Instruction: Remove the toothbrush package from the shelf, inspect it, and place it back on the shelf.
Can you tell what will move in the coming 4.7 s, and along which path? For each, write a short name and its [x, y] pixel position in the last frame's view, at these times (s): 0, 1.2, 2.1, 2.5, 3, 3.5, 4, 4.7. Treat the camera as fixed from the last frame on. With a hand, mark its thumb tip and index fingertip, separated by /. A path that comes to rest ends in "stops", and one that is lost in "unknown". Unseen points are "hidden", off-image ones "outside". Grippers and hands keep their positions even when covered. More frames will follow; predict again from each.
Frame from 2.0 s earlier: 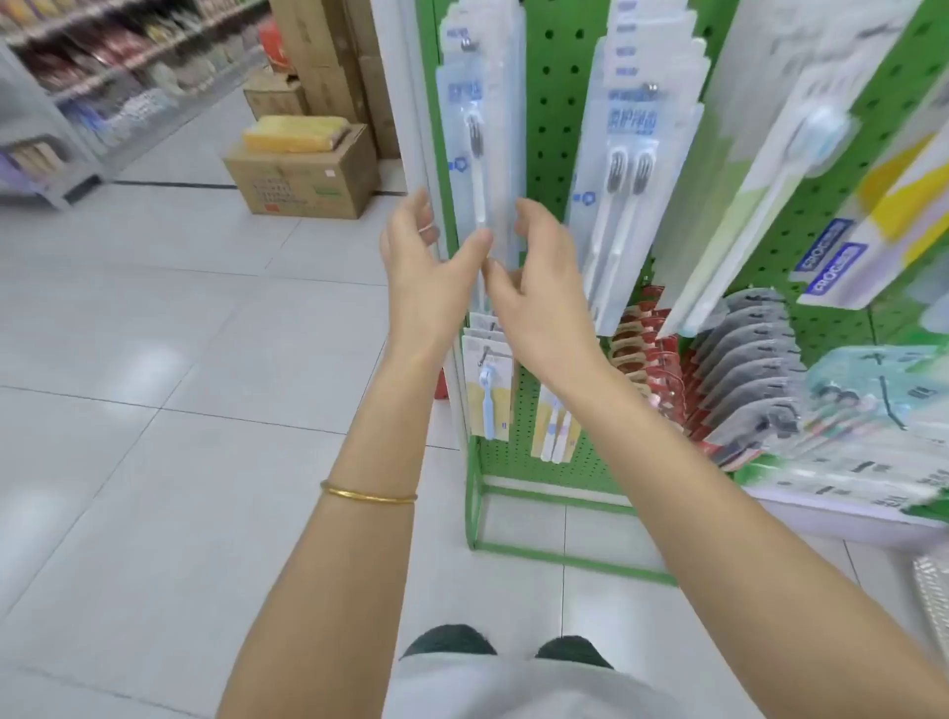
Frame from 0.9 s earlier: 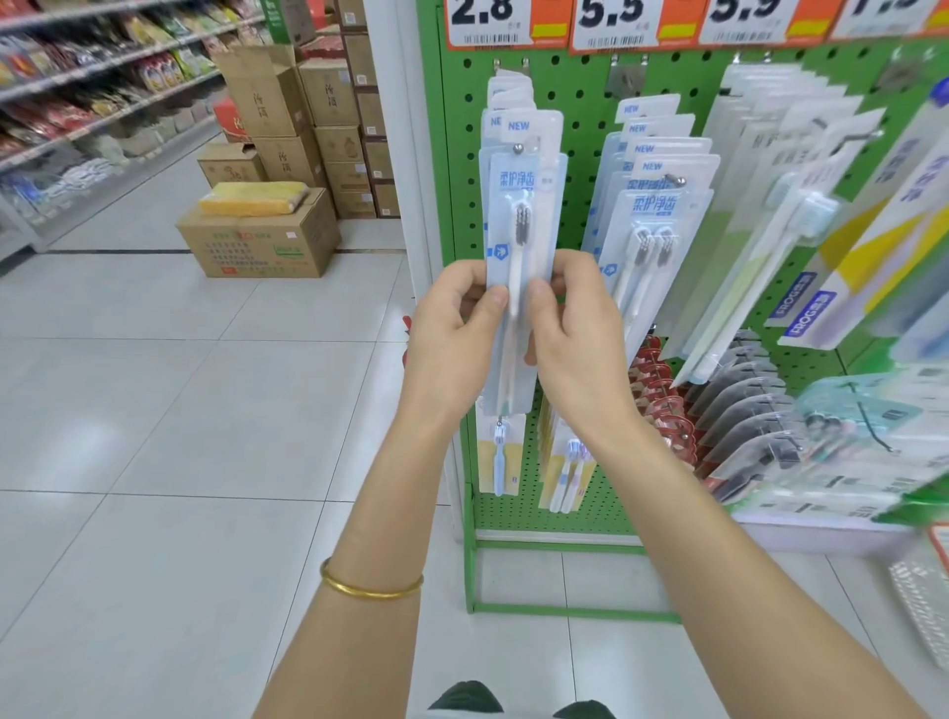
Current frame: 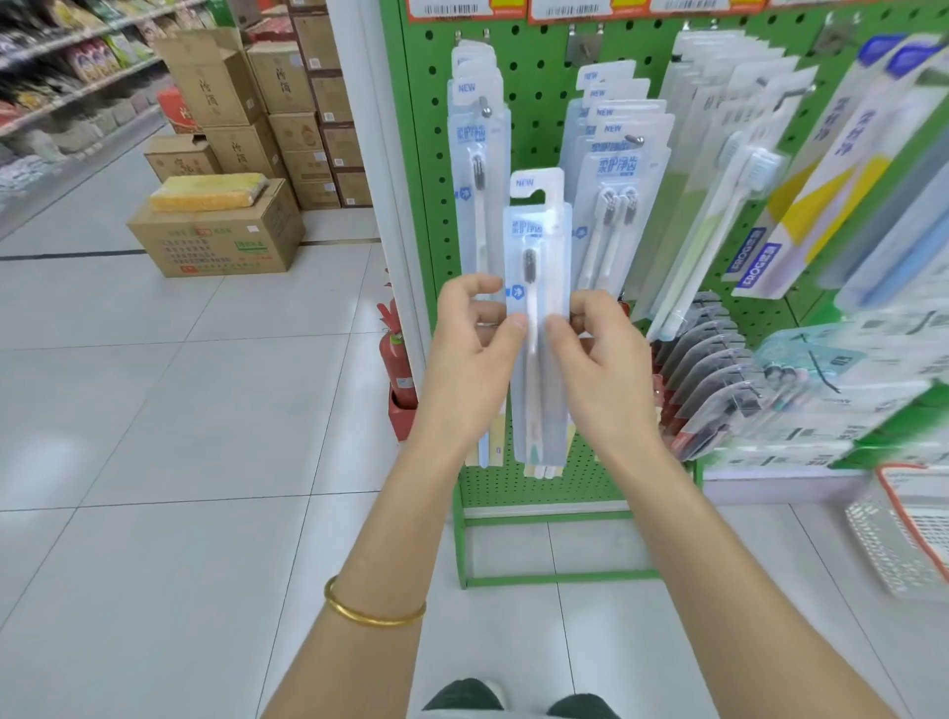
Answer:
single toothbrush in pale blue package: [535, 326] [595, 475] [612, 476] [611, 477] [599, 477] [576, 429] [512, 267] [491, 248]
left hand: [516, 309]/[505, 276] [604, 467]/[607, 449] [648, 538]/[595, 456] [618, 528]/[624, 517] [619, 447]/[606, 474] [595, 395]/[578, 370] [515, 234]/[507, 209] [470, 220]/[485, 210]
right hand: [553, 315]/[549, 319] [607, 465]/[614, 493] [632, 469]/[621, 491] [625, 474]/[634, 495] [615, 467]/[619, 483] [589, 428]/[596, 445] [525, 268]/[541, 293] [519, 231]/[514, 227]

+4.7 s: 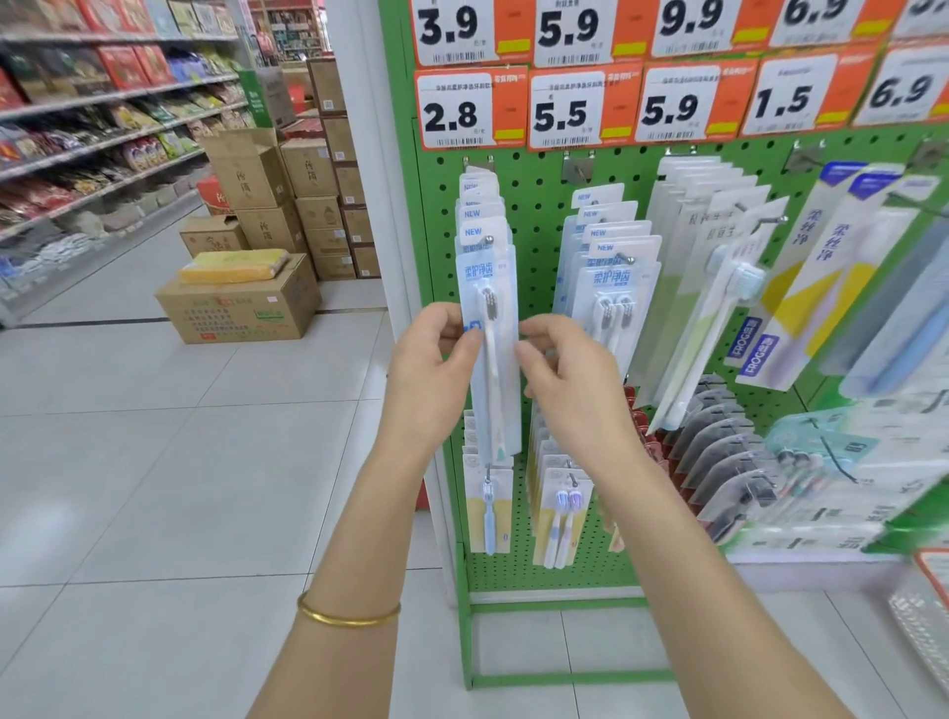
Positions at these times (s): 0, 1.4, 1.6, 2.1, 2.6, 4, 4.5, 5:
single toothbrush in pale blue package: hidden [514, 304] [522, 320] [572, 375] [663, 556] [683, 581] [681, 569] [675, 572]
left hand: [474, 326]/[488, 319] [466, 304]/[439, 267] [478, 307]/[452, 276] [539, 348]/[523, 321] [643, 463]/[646, 476] [721, 689]/[665, 532] [691, 670]/[679, 554] [690, 587]/[676, 606]
right hand: [520, 335]/[515, 330] [519, 193]/[501, 201] [540, 200]/[527, 210] [607, 248]/[597, 256] [679, 430]/[670, 425] [699, 526]/[694, 557] [696, 520]/[690, 549] [693, 542]/[687, 532]

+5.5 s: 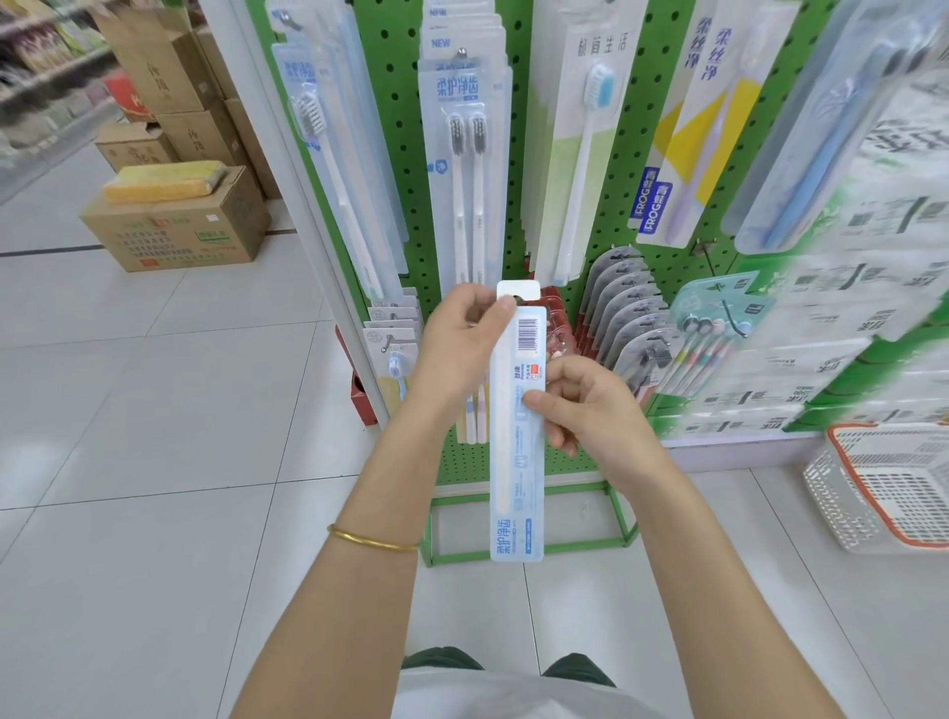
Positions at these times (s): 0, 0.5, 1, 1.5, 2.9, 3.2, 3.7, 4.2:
single toothbrush in pale blue package: [517, 422] [482, 400] [378, 226] [354, 202] [344, 174] stops
single toothbrush in pale blue package: hidden hidden hidden hidden [360, 125] [374, 139] [388, 182] [516, 381]
left hand: [509, 293]/[511, 310] [456, 252]/[474, 260] [296, 117]/[303, 107] [265, 87]/[277, 76] [262, 42]/[220, 17] [260, 38]/outside [333, 99]/[295, 65] [515, 294]/[524, 301]
right hand: [525, 395]/[527, 391] [465, 380]/[456, 361] [315, 203]/[379, 192] [332, 152]/[346, 158] outside outside/[367, 3] [423, 21]/[409, 49] [558, 241]/[545, 243]

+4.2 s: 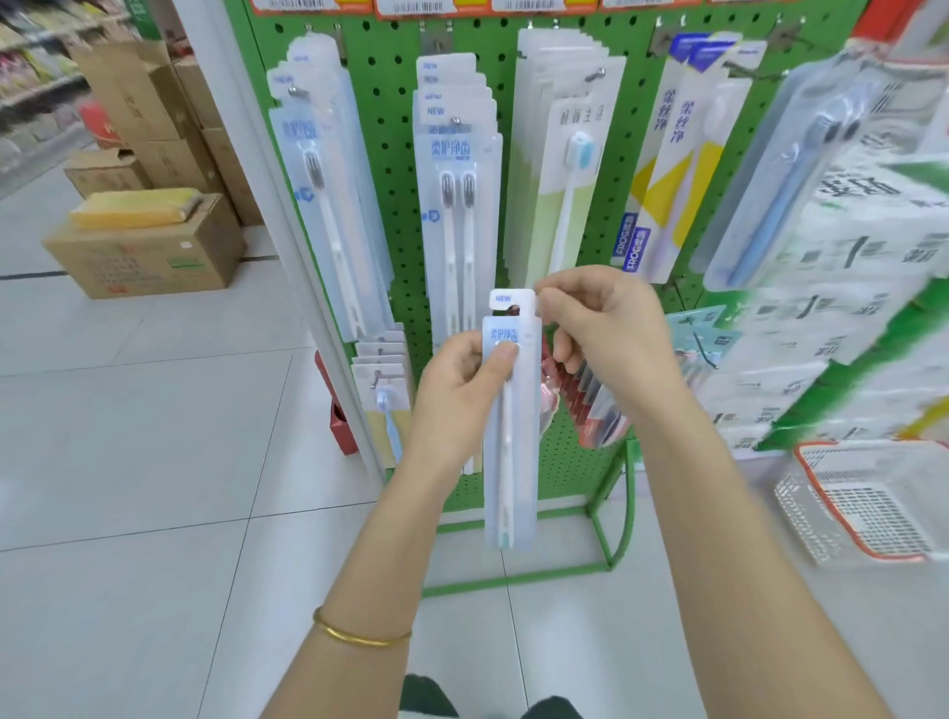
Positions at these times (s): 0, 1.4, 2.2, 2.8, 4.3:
single toothbrush in pale blue package: [510, 422] [566, 446] [547, 447] [512, 466] [333, 241]
left hand: [508, 340]/[516, 345] [557, 559]/[535, 446] [539, 511]/[542, 505] [496, 368]/[500, 369] [271, 128]/[279, 110]
right hand: [547, 291]/[535, 292] [587, 426]/[586, 455] [568, 429]/[559, 431] [523, 441]/[520, 448] [327, 197]/[354, 232]

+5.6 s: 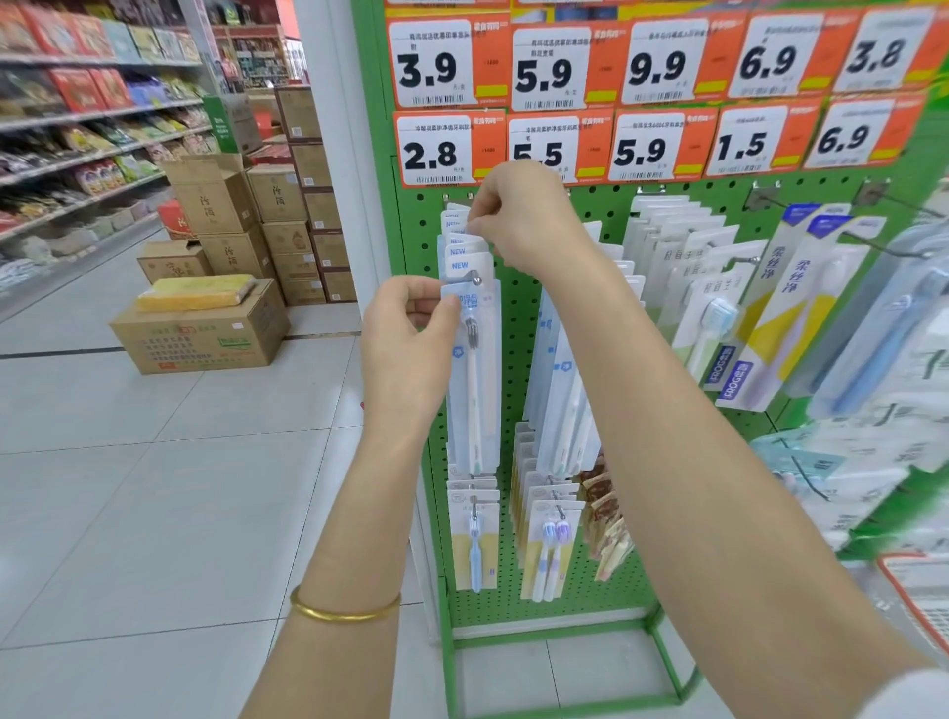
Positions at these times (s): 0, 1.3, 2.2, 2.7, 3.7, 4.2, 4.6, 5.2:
single toothbrush in pale blue package: hidden [533, 358] [675, 596] [670, 618] [697, 556] [668, 594] [658, 606] [596, 506]
left hand: [448, 289]/[449, 284] [470, 330]/[459, 309] [665, 493]/[664, 509] [676, 549]/[654, 531] [687, 702]/[686, 642] [682, 559]/[672, 554] [650, 488]/[657, 492] [558, 405]/[576, 391]
right hand: [477, 210]/[467, 221] [563, 241]/[552, 247] [708, 504]/[698, 528] [692, 575]/[702, 614] [728, 565]/[725, 577] [695, 587]/[690, 591] [678, 595]/[682, 601] [586, 535]/[581, 484]

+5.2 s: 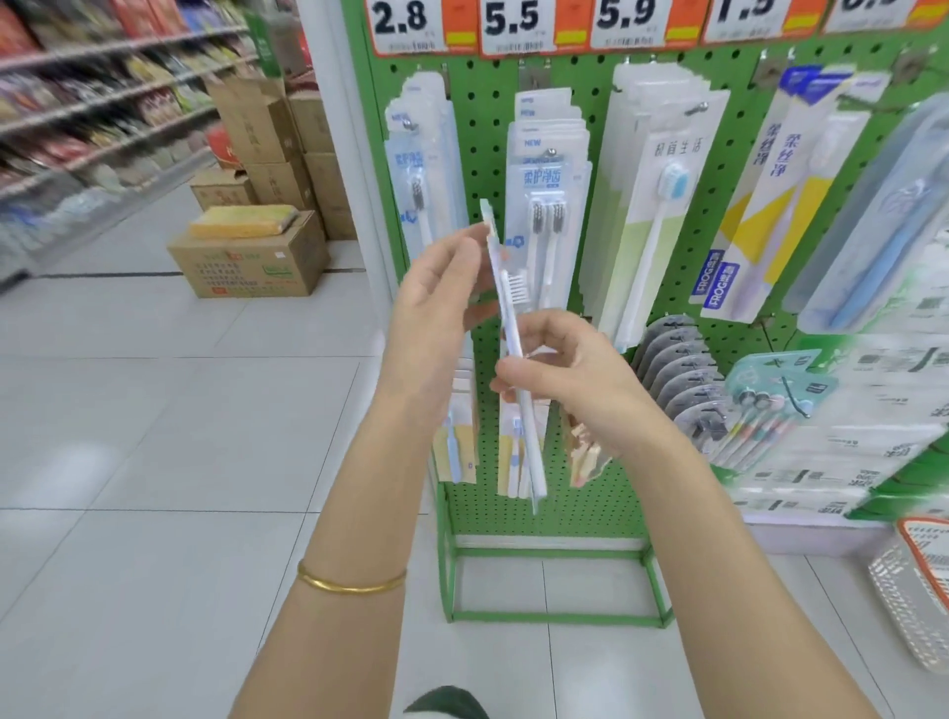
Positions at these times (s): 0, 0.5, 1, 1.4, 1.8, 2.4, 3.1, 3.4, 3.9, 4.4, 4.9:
single toothbrush in pale blue package: [515, 356] [429, 267] [427, 261] [423, 241] [428, 228] stops
single toothbrush in pale blue package: hidden hidden hidden hidden hidden hidden [471, 197] [469, 211] [517, 344] [607, 487] [608, 515]
left hand: [470, 243]/[495, 235] [385, 159]/[404, 152] [379, 163]/[389, 149] [386, 154]/[393, 142] [391, 154]/[401, 146] [390, 133]/[368, 115] [408, 152]/[376, 128] [423, 187]/[401, 159] [516, 273]/[509, 257] [624, 400]/[608, 399] [605, 430]/[603, 422]
right hand: [486, 365]/[501, 334] [431, 233]/[436, 235] [425, 228]/[432, 231] [451, 172]/[449, 144] [468, 44]/[450, 35] [437, 67]/[432, 75] [488, 56]/[469, 42] [489, 82]/[481, 53] [543, 231]/[547, 208] [634, 422]/[624, 435] [619, 471]/[626, 503]

